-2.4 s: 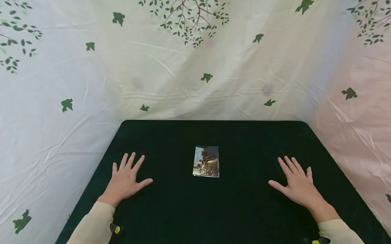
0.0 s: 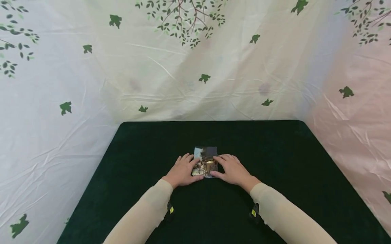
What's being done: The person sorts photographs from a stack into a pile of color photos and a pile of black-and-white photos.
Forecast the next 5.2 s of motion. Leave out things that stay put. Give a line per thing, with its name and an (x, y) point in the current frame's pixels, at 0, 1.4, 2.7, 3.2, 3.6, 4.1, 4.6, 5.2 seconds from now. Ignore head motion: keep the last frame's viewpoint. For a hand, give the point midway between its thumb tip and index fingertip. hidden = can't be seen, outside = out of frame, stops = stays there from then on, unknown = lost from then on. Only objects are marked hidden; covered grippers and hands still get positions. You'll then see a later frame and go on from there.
color photo of outdoor scene with sky and tree: (205, 161) (207, 162) (199, 161) (188, 165) (179, 165) (173, 162) (173, 163) (172, 167)
left hand: (202, 167) (203, 169) (188, 160) (177, 165) (168, 166) (162, 163) (163, 164) (163, 167)
right hand: (213, 164) (216, 162) (212, 162) (201, 167) (192, 165) (185, 162) (184, 164) (183, 167)

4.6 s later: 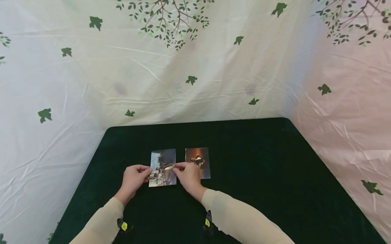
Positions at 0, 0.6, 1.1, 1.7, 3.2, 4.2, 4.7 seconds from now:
color photo of outdoor scene with sky and tree: (163, 167) (161, 170) (159, 171) (159, 174) (152, 173) stops
color photo of figure in orange glow: (197, 161) (197, 161) (197, 161) (197, 161) (188, 161) (188, 164) (191, 167)
left hand: (152, 169) (152, 172) (152, 173) (152, 174) (190, 166) stops
right hand: (174, 167) (174, 170) (173, 172) (173, 172) (207, 165) stops

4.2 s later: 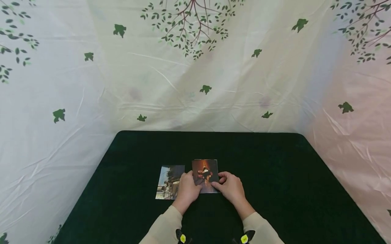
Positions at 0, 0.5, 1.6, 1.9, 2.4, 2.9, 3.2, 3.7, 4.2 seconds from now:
color photo of figure in orange glow: (205, 176) (206, 176) (207, 176) (208, 174) (203, 172) (198, 171) (195, 170) (184, 174) (176, 176)
left hand: (200, 178) (199, 178) (196, 174) (196, 172) (192, 169) (187, 168) (183, 170) (172, 173) (165, 175)
right hand: (216, 178) (217, 176) (218, 173) (220, 172) (216, 170) (211, 170) (208, 169) (198, 173) (189, 176)

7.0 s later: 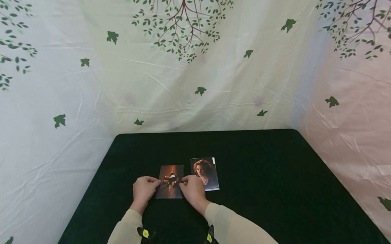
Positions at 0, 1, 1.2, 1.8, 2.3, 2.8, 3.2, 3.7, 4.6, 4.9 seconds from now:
color photo of figure in orange glow: (170, 182) (177, 193) stops
color portrait photo of curly-haired person: (205, 174) (205, 174) (205, 174) (209, 185) (208, 182) (207, 181) (208, 182) (213, 185) (212, 184) (210, 182)
left hand: (160, 181) (162, 183) (173, 180) (194, 176) (197, 177) (199, 180) (199, 180) (200, 181) (199, 179) (198, 178)
right hand: (181, 181) (200, 179) (218, 175) (218, 171) (217, 175) stops

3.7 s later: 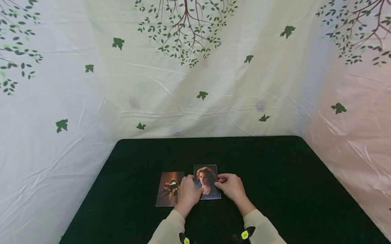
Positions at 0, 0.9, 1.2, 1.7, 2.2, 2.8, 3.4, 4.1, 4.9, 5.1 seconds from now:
color portrait photo of curly-haired person: (207, 182) (206, 181) (206, 181) (207, 180) (209, 180) (209, 178) (211, 172) (206, 173) (194, 186) (189, 187)
left hand: (200, 182) (198, 181) (197, 180) (198, 179) (198, 176) (198, 176) (199, 172) (194, 170) (181, 184) (177, 185)
right hand: (218, 180) (217, 179) (217, 179) (218, 177) (220, 175) (221, 175) (223, 168) (218, 171) (207, 184) (202, 185)

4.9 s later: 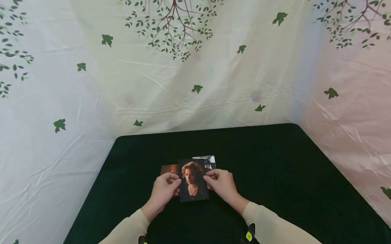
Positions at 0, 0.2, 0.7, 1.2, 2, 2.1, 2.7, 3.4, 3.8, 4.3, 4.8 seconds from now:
color portrait photo of curly-haired person: (193, 180) (188, 181) (180, 180) (174, 180) (171, 180) stops
left hand: (180, 178) (176, 180) (168, 179) (163, 179) stops
right hand: (205, 176) (200, 178) (192, 177) (186, 178) (182, 177) stops

